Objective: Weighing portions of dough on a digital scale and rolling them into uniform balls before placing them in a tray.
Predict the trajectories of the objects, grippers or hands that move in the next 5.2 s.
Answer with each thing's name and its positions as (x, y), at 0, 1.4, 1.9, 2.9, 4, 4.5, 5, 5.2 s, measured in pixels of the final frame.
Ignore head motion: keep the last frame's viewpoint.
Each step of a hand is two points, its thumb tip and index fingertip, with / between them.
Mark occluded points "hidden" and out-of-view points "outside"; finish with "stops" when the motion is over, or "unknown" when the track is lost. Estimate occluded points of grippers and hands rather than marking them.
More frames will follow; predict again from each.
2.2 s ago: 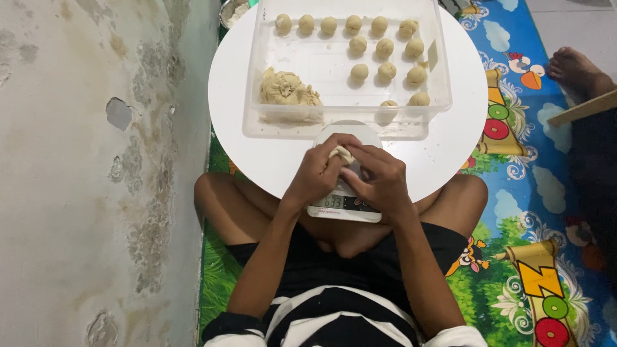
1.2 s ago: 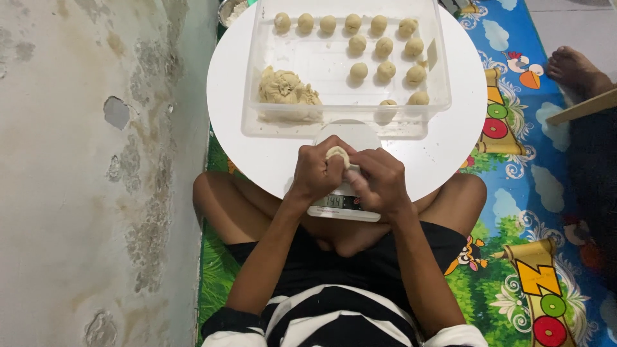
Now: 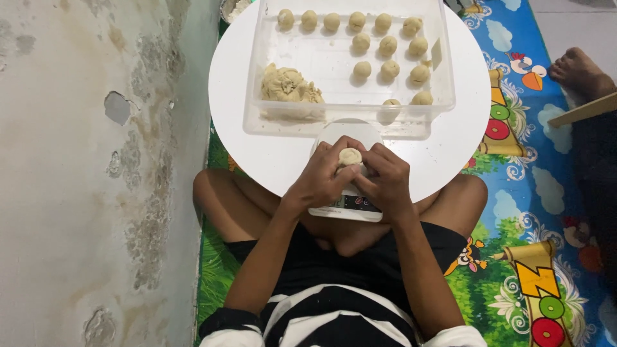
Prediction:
small piece of pale dough: (350, 158) (352, 161) (357, 155) (343, 164) (346, 166) (344, 166) (331, 143) (346, 130)
left hand: (356, 173)/(362, 155) (347, 186)/(364, 147) (357, 175)/(362, 135) (337, 178)/(355, 146) (346, 150)/(339, 169) (356, 185)/(360, 146) (326, 141)/(337, 149) (341, 129)/(359, 131)
right hand: (344, 166)/(353, 161) (353, 163)/(357, 175) (363, 156)/(361, 173) (347, 168)/(350, 166) (339, 176)/(355, 185) (342, 185)/(354, 187) (360, 168)/(351, 156) (390, 121)/(381, 94)

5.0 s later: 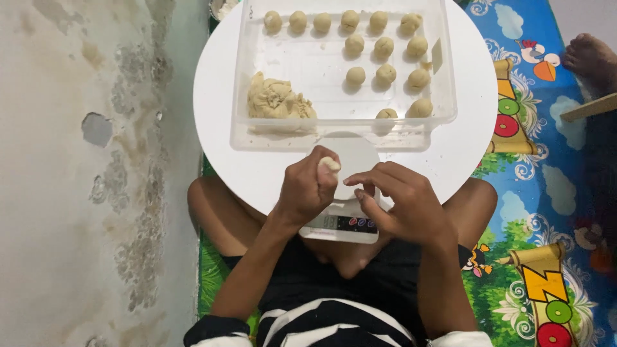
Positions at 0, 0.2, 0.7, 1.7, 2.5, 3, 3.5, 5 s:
small piece of pale dough: (330, 165) (345, 156) hidden hidden (358, 140) (331, 144) (352, 164) (357, 160)
left hand: (324, 165)/(336, 169) (338, 157)/(359, 154) (338, 114)/(341, 67) (314, 144)/(319, 173) (369, 155)/(364, 141) (334, 152)/(350, 151) (349, 174)/(364, 174) (361, 174)/(370, 171)
right hand: (361, 194)/(351, 180) (391, 153)/(382, 117) (369, 97)/(337, 98) (419, 104)/(393, 89) (344, 147)/(349, 136) (346, 173)/(347, 111) (352, 175)/(339, 139) (356, 177)/(344, 145)

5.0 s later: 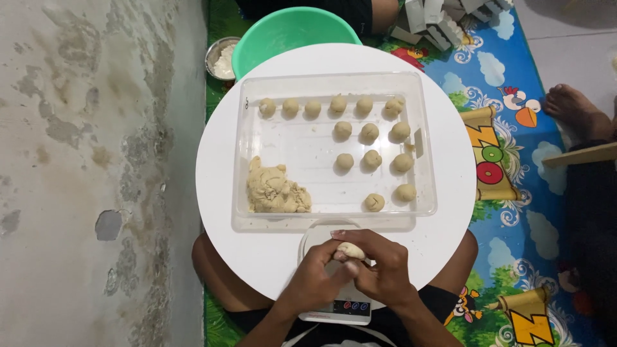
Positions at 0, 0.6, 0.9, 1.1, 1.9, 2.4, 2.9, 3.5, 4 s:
small piece of pale dough: (351, 251) (343, 255) (346, 243) (335, 243) (345, 250) (338, 261) (344, 249) (334, 235) (346, 232)
left hand: (354, 267)/(363, 259) (339, 249)/(339, 263) (323, 241)/(360, 233) (344, 244)/(358, 233) (337, 252)/(361, 247) (339, 269)/(347, 256) (341, 244)/(354, 231) (332, 240)/(347, 230) (336, 256)/(344, 213)
right hand: (350, 265)/(338, 238) (336, 269)/(329, 235) (343, 255)/(346, 249) (336, 250)/(339, 253) (347, 252)/(335, 238) (347, 281)/(330, 237) (343, 257)/(336, 228) (336, 265)/(342, 254) (343, 237)/(341, 220)

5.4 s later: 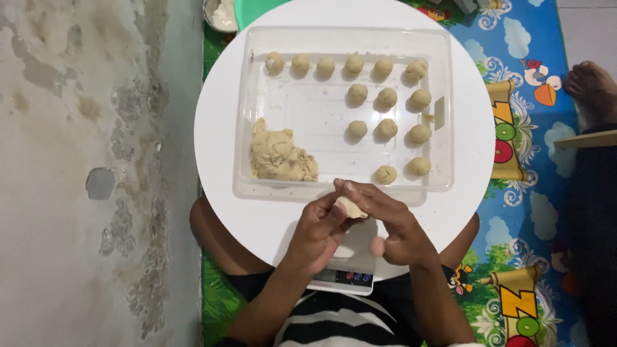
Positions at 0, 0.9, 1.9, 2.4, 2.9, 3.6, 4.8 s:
small piece of pale dough: (351, 207) (357, 207) (359, 213) (342, 212) (346, 217) (344, 223) (351, 209)
left hand: (343, 205)/(357, 197) (358, 215)/(363, 198) (342, 217)/(358, 209) (351, 215)/(353, 219) (323, 238)/(346, 222) (345, 212)/(350, 214) (345, 203)/(360, 196)
right hand: (374, 250)/(345, 187) (355, 203)/(350, 192) (364, 215)/(350, 205) (351, 236)/(341, 187) (339, 228)/(332, 205) (321, 243)/(327, 191) (350, 218)/(350, 178)

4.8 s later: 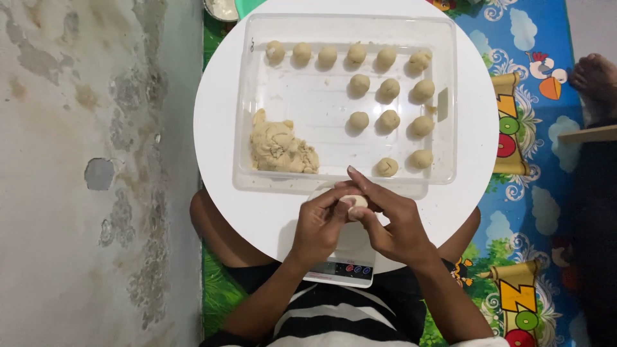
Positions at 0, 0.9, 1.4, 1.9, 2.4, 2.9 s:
left hand: (349, 197)/(364, 190) (343, 199)/(371, 193) (341, 194)/(356, 216) (334, 192)/(371, 205) (302, 168)/(310, 212) (339, 180)/(363, 173)
right hand: (354, 212)/(354, 172) (355, 198)/(349, 199) (369, 208)/(342, 184) (350, 205)/(341, 190) (411, 228)/(342, 180) (351, 223)/(365, 168)

